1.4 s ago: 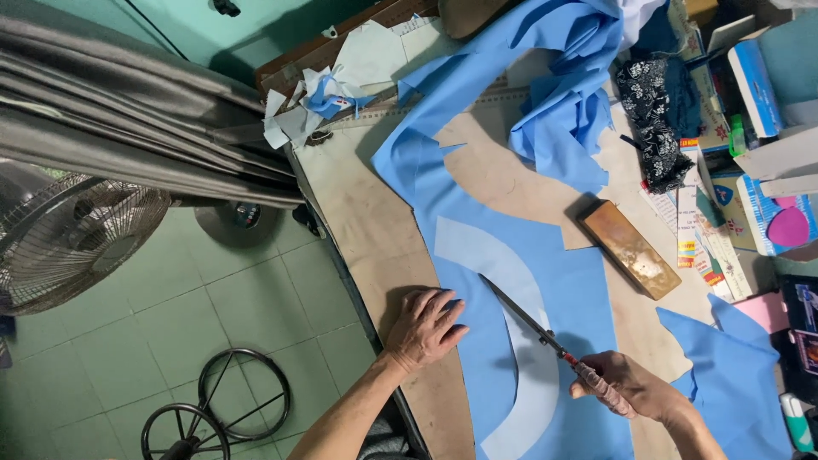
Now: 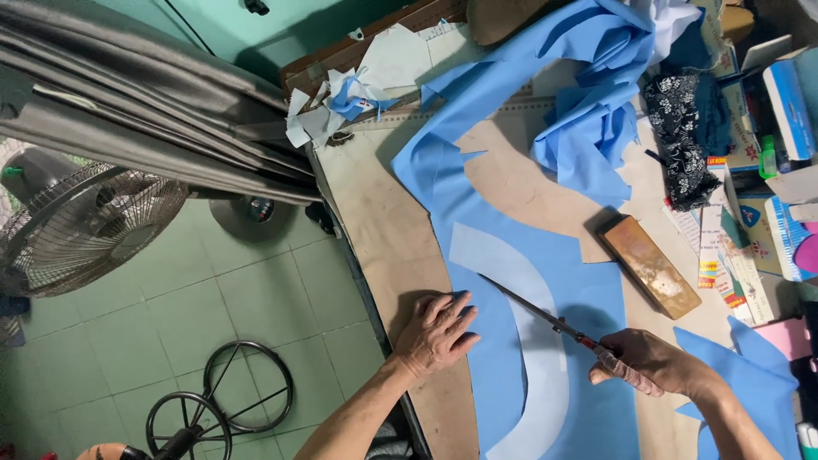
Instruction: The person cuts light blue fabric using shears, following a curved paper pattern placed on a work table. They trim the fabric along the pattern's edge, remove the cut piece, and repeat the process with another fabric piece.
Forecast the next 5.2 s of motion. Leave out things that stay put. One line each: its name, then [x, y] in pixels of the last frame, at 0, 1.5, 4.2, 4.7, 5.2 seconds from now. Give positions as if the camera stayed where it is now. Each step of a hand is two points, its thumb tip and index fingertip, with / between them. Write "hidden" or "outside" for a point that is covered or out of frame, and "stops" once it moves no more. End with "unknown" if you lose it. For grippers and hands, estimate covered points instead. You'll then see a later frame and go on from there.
tailor's shears with wrapped handles: [562, 327] [548, 303] hidden hidden [422, 341]
small light blue fabric offcut: [496, 364] [496, 364] [734, 271] [702, 212] [702, 212]
left hand: [479, 334]/[474, 310] [479, 334]/[474, 311] [756, 280]/[741, 275] [582, 219]/[590, 215] [429, 209]/[434, 197]
right hand: [591, 358]/[613, 377] [577, 330]/[597, 341] unknown

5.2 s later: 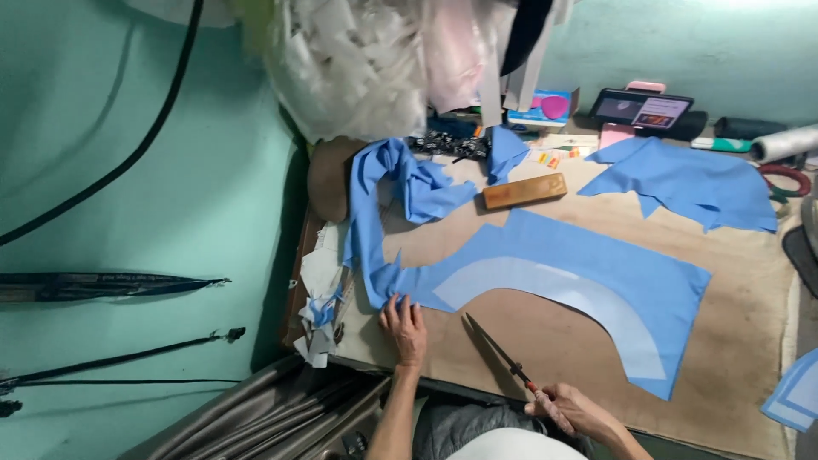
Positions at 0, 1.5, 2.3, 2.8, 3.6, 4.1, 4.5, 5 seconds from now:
tailor's shears with wrapped handles: [516, 369] [503, 350] [488, 341] [485, 337] [480, 332] [480, 333] [503, 349] outside
left hand: [414, 303]/[410, 296] [428, 301]/[426, 299] [425, 303]/[422, 300] [425, 303]/[423, 300] [425, 303]/[423, 300] [425, 303]/[424, 300] [425, 305]/[423, 303] [602, 340]/[605, 330]
right hand: [539, 390]/[535, 396] [531, 362]/[521, 375] [502, 354]/[508, 376] [499, 351]/[507, 371] [495, 348]/[506, 369] [497, 349]/[500, 368] [523, 379]/[538, 392] outside

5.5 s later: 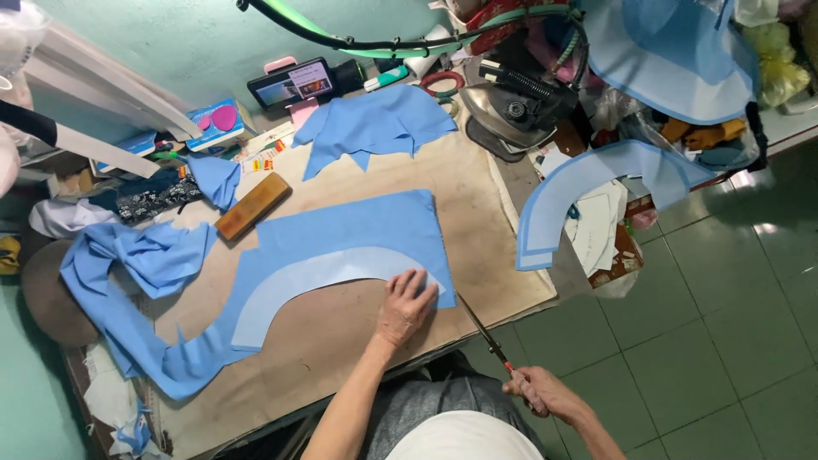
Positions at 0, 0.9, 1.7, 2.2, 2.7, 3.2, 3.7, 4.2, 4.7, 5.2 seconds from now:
tailor's shears with wrapped handles: [495, 348] [493, 343] [495, 339] [491, 332] [490, 328] [487, 323] [483, 319] [478, 312] [479, 306] [476, 299]
left hand: [432, 295]/[433, 285] [416, 287]/[401, 277] [419, 283]/[404, 274] [418, 282]/[403, 274] [416, 282]/[400, 272] [411, 279]/[397, 272] stops
right hand: [514, 374]/[504, 390] [513, 363]/[510, 378] [506, 376]/[511, 373] [509, 363]/[511, 366] [507, 360]/[511, 359] [503, 353]/[503, 351] [499, 338]/[501, 347] [498, 325]/[493, 344] [502, 314]/[495, 337] [496, 319]/[495, 319]

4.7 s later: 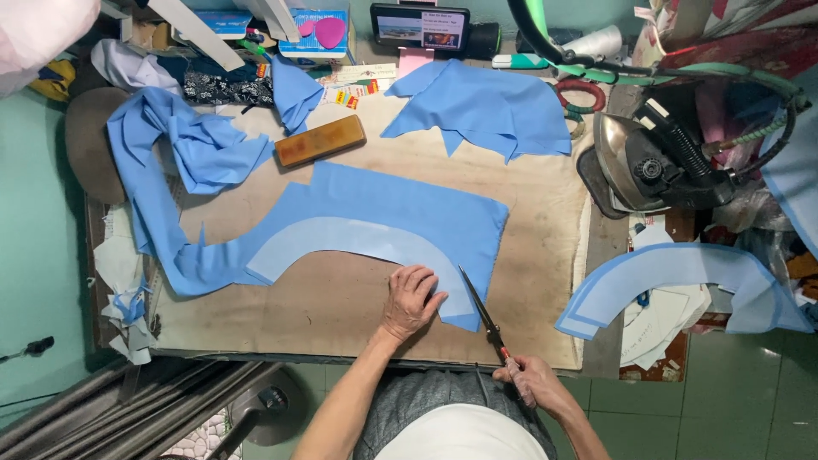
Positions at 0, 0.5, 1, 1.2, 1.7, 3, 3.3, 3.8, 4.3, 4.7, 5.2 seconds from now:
tailor's shears with wrapped handles: [493, 335] [495, 330] [499, 324] [498, 318] [498, 313] [500, 295] [502, 291] [499, 284] [495, 273] [493, 264] [493, 259]
left hand: [446, 291]/[435, 279] [445, 291]/[435, 279] [445, 292]/[434, 280] [445, 291]/[434, 278] [443, 291]/[433, 278] [426, 263]/[414, 250] [426, 263]/[407, 246] stops
right hand: [513, 355]/[495, 371] [508, 361]/[505, 357] [511, 353]/[510, 351] [518, 334]/[520, 340] [517, 342]/[512, 343] [528, 307]/[520, 329] [524, 300]/[526, 306] [525, 287]/[518, 312] [524, 280]/[517, 288] [521, 267]/[514, 293] [524, 263]/[516, 288]

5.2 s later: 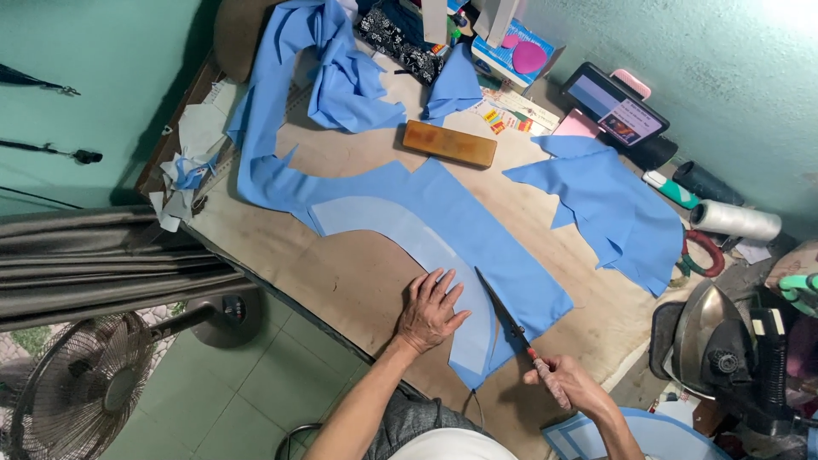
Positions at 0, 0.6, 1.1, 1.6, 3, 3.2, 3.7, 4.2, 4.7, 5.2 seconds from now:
tailor's shears with wrapped handles: [518, 333] [519, 323] [513, 310] [518, 310] [502, 291] [498, 286] [498, 282] [491, 274] [498, 274] [486, 264]
left hand: [471, 308]/[462, 285] [470, 308]/[461, 286] [469, 308]/[460, 285] [467, 306]/[458, 284] [465, 305]/[455, 283] [448, 277]/[439, 256] [427, 248]/[411, 227] stops
right hand: [542, 354]/[524, 374] [545, 343]/[533, 362] [530, 337]/[528, 341] [547, 339]/[542, 341] [524, 317]/[521, 329] [522, 309]/[517, 322] [528, 319]/[514, 319] [514, 301]/[512, 308] [528, 292]/[515, 307] [499, 297]/[501, 293]

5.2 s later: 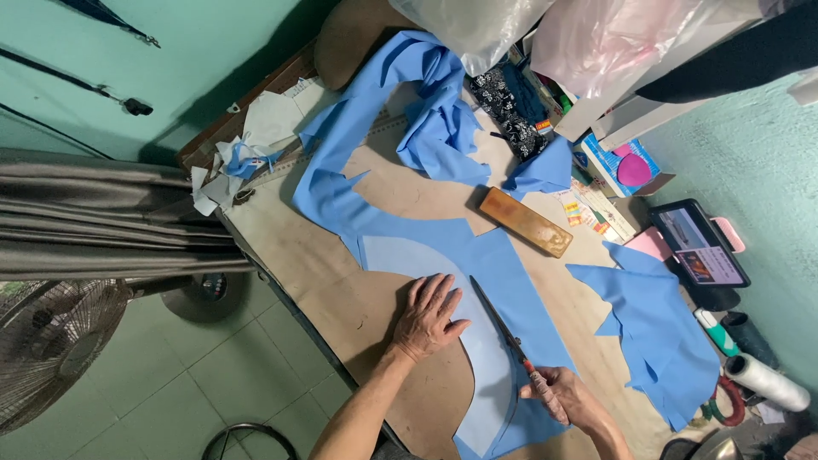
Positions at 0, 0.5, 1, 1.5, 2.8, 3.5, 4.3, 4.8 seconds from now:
tailor's shears with wrapped handles: [516, 344] [511, 336] [513, 328] [513, 324] [510, 304] [508, 292] [501, 284] [498, 273]
right hand: [525, 385]/[523, 378] [526, 370]/[524, 369] [542, 355]/[522, 356] [542, 355]/[526, 348] [529, 334]/[544, 344] [531, 320]/[552, 331] [524, 317]/[544, 325] [523, 301]/[547, 309]

